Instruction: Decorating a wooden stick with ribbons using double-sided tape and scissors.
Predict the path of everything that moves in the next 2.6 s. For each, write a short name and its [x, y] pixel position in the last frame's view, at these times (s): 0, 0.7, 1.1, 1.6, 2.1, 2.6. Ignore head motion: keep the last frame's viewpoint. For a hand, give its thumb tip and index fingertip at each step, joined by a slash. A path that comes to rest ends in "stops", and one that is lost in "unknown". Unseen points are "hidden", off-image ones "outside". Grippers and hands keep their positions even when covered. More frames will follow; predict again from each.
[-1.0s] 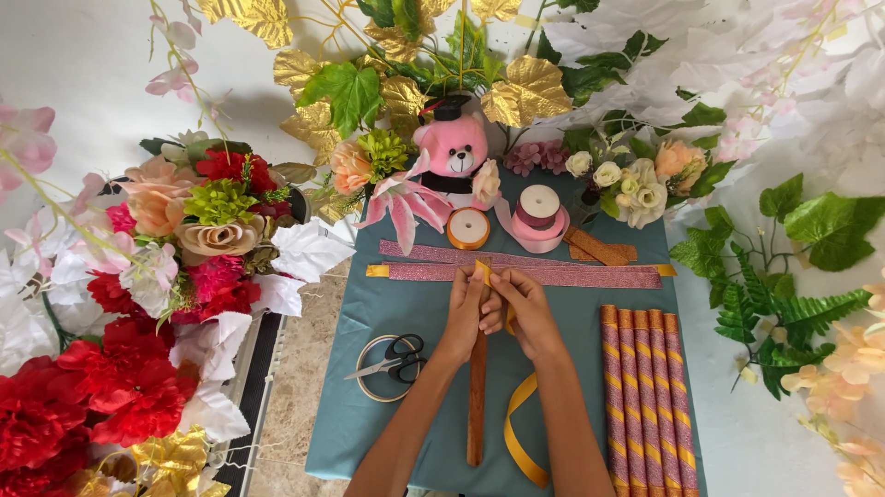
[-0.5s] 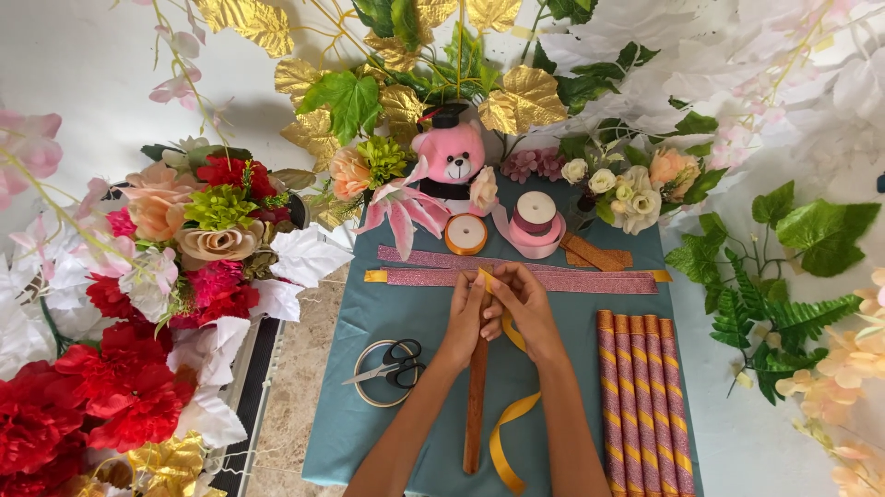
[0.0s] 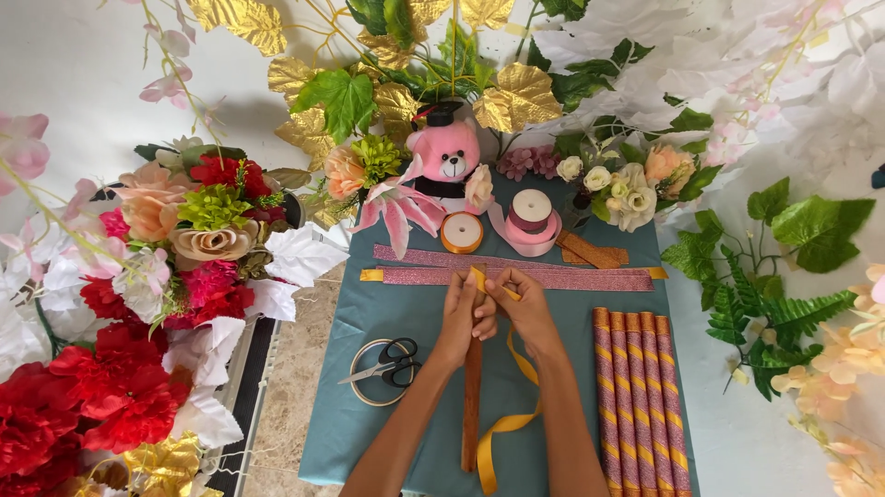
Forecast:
bare brown wooden stick: [473, 370] [475, 364] [484, 358] stops
left hand: [470, 277]/[477, 280] [485, 280]/[490, 274] [478, 284]/[496, 293] [485, 284]/[504, 312] stops

